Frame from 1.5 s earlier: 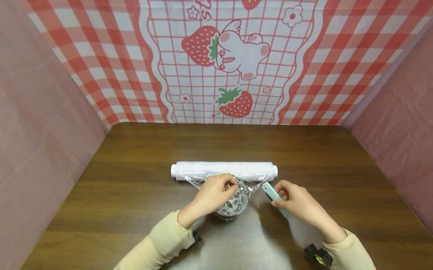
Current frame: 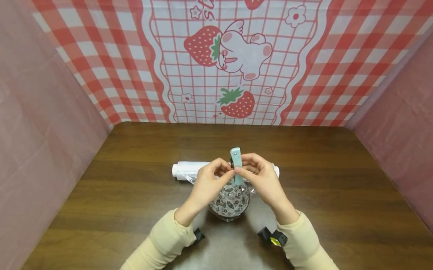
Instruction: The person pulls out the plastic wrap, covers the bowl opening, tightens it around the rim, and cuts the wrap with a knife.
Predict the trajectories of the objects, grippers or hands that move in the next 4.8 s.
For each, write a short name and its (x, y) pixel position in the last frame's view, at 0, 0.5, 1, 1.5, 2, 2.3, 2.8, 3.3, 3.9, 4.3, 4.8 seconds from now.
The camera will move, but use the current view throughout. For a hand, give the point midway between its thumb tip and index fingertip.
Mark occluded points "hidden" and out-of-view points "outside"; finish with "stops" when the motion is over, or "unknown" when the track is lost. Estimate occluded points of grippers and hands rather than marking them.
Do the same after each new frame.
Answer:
mint-green folding knife: (237, 166) (234, 166) (235, 160) (234, 161) (230, 167) (229, 171) (230, 171) (228, 168) (228, 164) (222, 161) (215, 158)
left hand: (237, 171) (232, 170) (223, 164) (218, 159) (215, 158) (217, 159) (217, 159) (212, 161) (185, 175) (194, 184) (194, 180)
right hand: (240, 164) (239, 164) (243, 163) (244, 165) (241, 169) (241, 174) (241, 175) (235, 169) (236, 165) (229, 163) (220, 161)

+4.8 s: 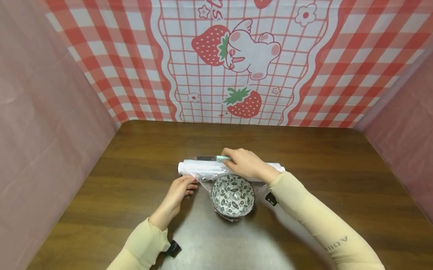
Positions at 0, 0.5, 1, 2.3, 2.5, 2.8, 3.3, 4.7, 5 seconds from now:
mint-green folding knife: (221, 158) (214, 159) (209, 161) (209, 162) (209, 161) (208, 160) (208, 161) (203, 164) (209, 166)
left hand: (200, 179) (199, 177) (197, 176) (196, 177) (196, 177) (195, 177) (193, 175) (189, 176) (189, 177)
right hand: (226, 160) (220, 161) (215, 162) (214, 162) (214, 160) (213, 160) (213, 160) (207, 165) (213, 166)

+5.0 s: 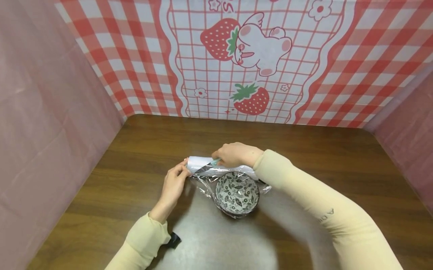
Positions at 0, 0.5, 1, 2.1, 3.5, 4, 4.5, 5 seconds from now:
mint-green folding knife: (215, 163) (222, 163) (228, 163) (235, 162) (250, 164) (257, 165) (268, 166) (279, 169)
right hand: (219, 163) (227, 165) (234, 165) (242, 163) (256, 166) (265, 167) (275, 169) (283, 171)

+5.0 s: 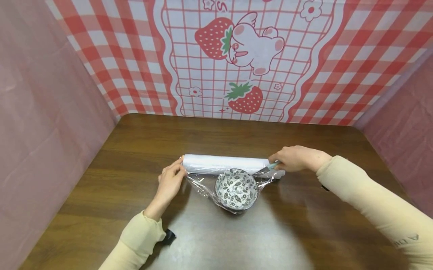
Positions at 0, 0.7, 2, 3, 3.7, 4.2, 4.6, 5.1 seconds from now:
mint-green folding knife: (273, 166) (282, 167) (320, 179) (322, 184) (315, 196) (314, 198) stops
left hand: (190, 173) (190, 174) (191, 174) (191, 172) (192, 172) (192, 172) (192, 168) (183, 157)
right hand: (277, 168) (288, 170) (328, 181) (327, 185) (320, 200) (318, 204) (318, 201) (301, 190)

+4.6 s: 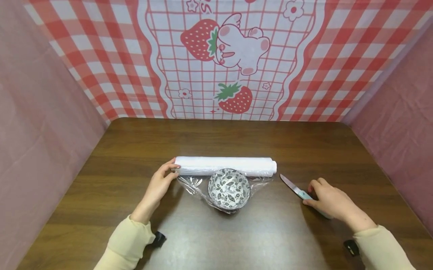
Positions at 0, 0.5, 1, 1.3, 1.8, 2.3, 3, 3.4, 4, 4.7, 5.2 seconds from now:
left hand: (184, 170) (174, 159) (202, 158) (217, 159) (225, 167) (229, 170) (226, 168) (223, 170) (218, 173) stops
right hand: (308, 197) (291, 187) (263, 173) (246, 169) (239, 171) (235, 171) (238, 169) (244, 171) (246, 173) (249, 176) (249, 177)

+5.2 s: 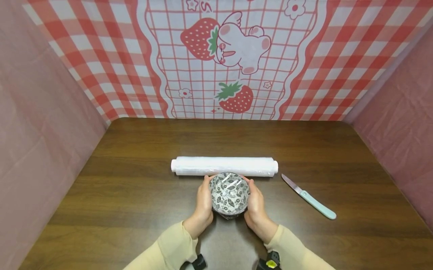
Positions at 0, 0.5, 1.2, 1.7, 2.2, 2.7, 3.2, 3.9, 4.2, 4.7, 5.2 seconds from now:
left hand: (217, 175) (218, 177) (217, 176) (219, 175) (217, 175) (218, 175) (215, 171) (235, 166) (245, 169) (256, 175) (265, 180)
right hand: (250, 177) (248, 177) (248, 176) (247, 176) (246, 174) (248, 173) (250, 175) (287, 179) (305, 186) (313, 195) (311, 200)

